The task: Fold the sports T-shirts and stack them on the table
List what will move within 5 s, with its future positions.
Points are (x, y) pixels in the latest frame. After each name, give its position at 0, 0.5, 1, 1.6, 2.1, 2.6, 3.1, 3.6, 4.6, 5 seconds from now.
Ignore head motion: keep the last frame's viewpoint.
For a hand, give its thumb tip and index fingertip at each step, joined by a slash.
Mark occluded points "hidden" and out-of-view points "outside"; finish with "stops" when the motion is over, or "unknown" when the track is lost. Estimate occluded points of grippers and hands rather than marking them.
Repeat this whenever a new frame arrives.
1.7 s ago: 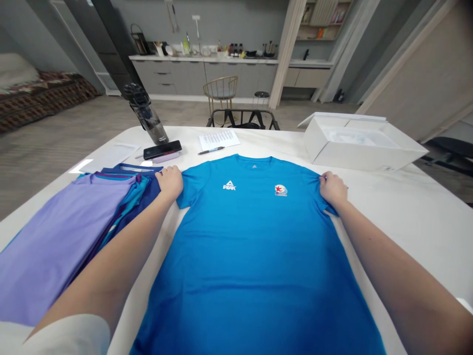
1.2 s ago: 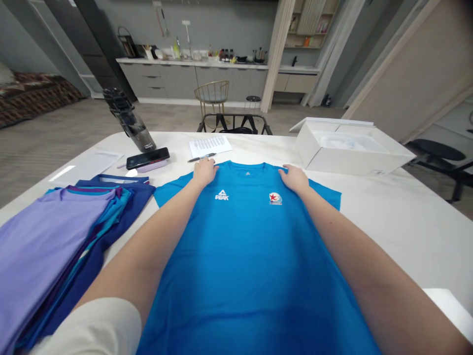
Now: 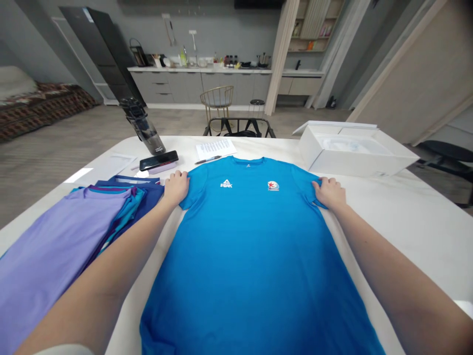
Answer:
bright blue sports T-shirt: (251, 242) (251, 238) (249, 228) (250, 230) (252, 248) stops
left hand: (188, 179)/(187, 176) (204, 172)/(207, 169) (245, 161)/(242, 160) (248, 165)/(249, 162) (242, 181)/(239, 172) (237, 229)/(234, 211) (223, 284)/(219, 251) (199, 342)/(194, 293) outside/(197, 331) outside/(258, 347)
right hand: (313, 181)/(320, 179) (305, 174)/(308, 170) (255, 161)/(255, 159) (254, 162)/(255, 159) (278, 176)/(283, 172) (273, 226)/(274, 209) (279, 280)/(279, 250) (317, 322)/(319, 283) outside/(344, 319) (294, 352)/(286, 301)

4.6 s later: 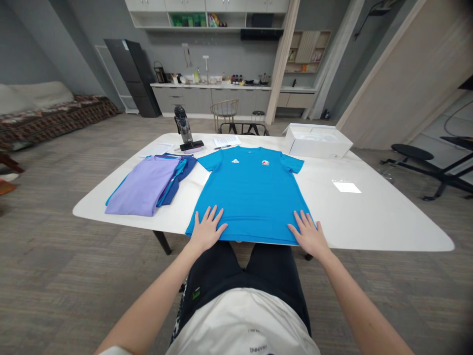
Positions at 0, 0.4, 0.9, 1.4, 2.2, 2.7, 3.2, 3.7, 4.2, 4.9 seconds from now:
bright blue sports T-shirt: (251, 190) (251, 190) (251, 190) (251, 190) (251, 190) (251, 190) (252, 189) (254, 184) (244, 179) (240, 183)
left hand: (226, 225)/(224, 210) (246, 220)/(251, 210) (243, 216)/(247, 205) (242, 193)/(241, 184) (256, 170)/(254, 164) (260, 166)/(258, 161) (276, 152)/(278, 151) (275, 151)/(276, 151) unknown
right hand: (289, 225)/(294, 212) (267, 212)/(266, 201) unknown

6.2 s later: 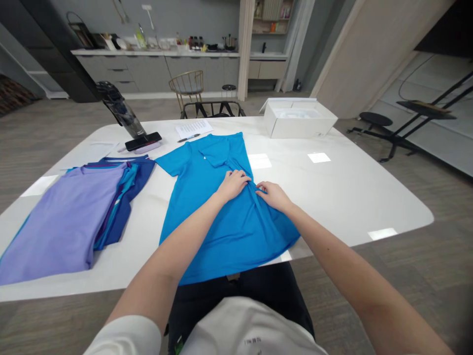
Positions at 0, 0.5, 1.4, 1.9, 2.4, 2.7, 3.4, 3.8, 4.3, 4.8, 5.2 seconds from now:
bright blue sports T-shirt: (216, 197) (219, 195) (216, 195) (214, 194) (213, 195) (213, 195) (215, 194) (216, 193) (220, 206) (223, 200) (222, 197)
left hand: (246, 183)/(250, 180) (268, 198)/(272, 195) (243, 225)/(247, 216) (248, 248)/(244, 236) (232, 242)/(232, 235) (235, 253)/(237, 253) (240, 247)/(238, 247) (240, 219)/(238, 215) (236, 175)/(236, 174) (214, 145)/(211, 146) (211, 133)/(209, 135)
right hand: (257, 191)/(256, 188) (285, 214)/(286, 210) (264, 248)/(262, 247) (268, 241)/(269, 235) (264, 239)/(266, 237) (268, 243)/(274, 247) (265, 234)/(273, 235) (251, 200)/(251, 200) (241, 165)/(240, 164) (237, 138)/(238, 135) (239, 130)/(240, 130)

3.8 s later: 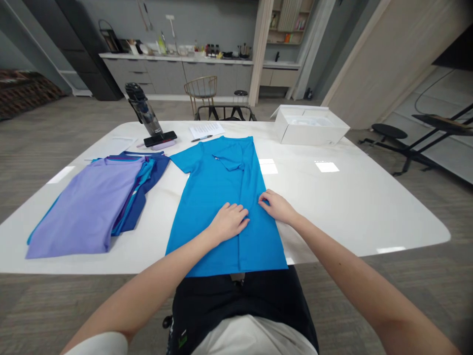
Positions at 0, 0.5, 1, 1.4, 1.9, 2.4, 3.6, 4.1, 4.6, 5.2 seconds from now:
bright blue sports T-shirt: (224, 193) (227, 199) (230, 194) (229, 192) (224, 193) (221, 192) (232, 192) (233, 191) (237, 192) (236, 198)
left hand: (249, 218)/(246, 215) (246, 176)/(246, 175) (226, 147)/(223, 148) (224, 136)/(222, 137) (207, 146)/(206, 145) (175, 150)/(176, 152) (224, 145)/(228, 140) (221, 140)/(221, 141) (228, 138)/(227, 135) (234, 164)/(235, 159)
right hand: (260, 201)/(259, 202) (251, 167)/(250, 167) (248, 141)/(249, 139) (251, 134)/(251, 135) (232, 139)/(233, 138) (200, 143)/(199, 142) (237, 147)/(244, 153) unknown

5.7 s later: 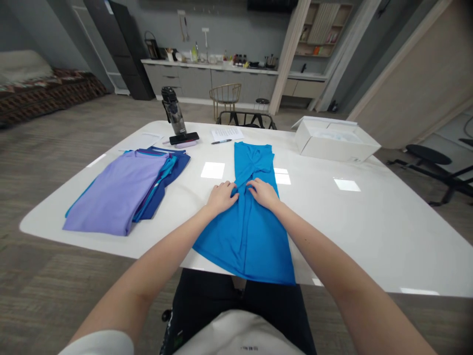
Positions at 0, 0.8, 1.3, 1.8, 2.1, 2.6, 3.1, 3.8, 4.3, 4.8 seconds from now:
bright blue sports T-shirt: (250, 204) (248, 210) (254, 212) (258, 210) (259, 208) (259, 211) (255, 209) (255, 205) stops
left hand: (237, 194)/(237, 189) (212, 209)/(213, 205) (229, 237)/(233, 231) (231, 253)/(234, 247) (250, 262)/(240, 245) (229, 255)/(232, 251) (218, 281)/(220, 281) (235, 244)/(243, 239) (215, 261)/(234, 263) (220, 266)/(228, 268)
right hand: (250, 188)/(247, 185) (231, 196)/(229, 194) (249, 209)/(247, 201) (255, 231)/(250, 226) (254, 241)/(251, 233) (260, 243)/(256, 241) (260, 274)/(255, 274) (255, 249)/(253, 241) (288, 263)/(276, 260) (288, 271)/(281, 268)

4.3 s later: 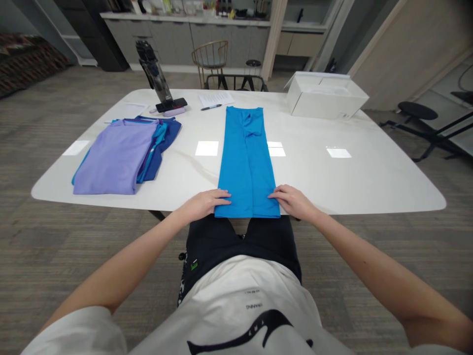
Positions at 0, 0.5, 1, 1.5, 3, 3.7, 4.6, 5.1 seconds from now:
bright blue sports T-shirt: (246, 158) (247, 158) (248, 143) (248, 136) (246, 126) stops
left hand: (216, 205)/(232, 204) (220, 206)/(227, 207) (233, 142)/(231, 146) (236, 129)/(231, 130) (232, 101)/(231, 101) (245, 113)/(243, 110) (245, 125)/(242, 120) (246, 141)/(249, 133)
right hand: (276, 199)/(267, 199) (276, 204)/(271, 205) (270, 146)/(272, 152) (265, 136)/(268, 141) (261, 104)/(261, 107) (246, 111)/(250, 109) (249, 127)/(253, 124) (251, 140)/(250, 133)

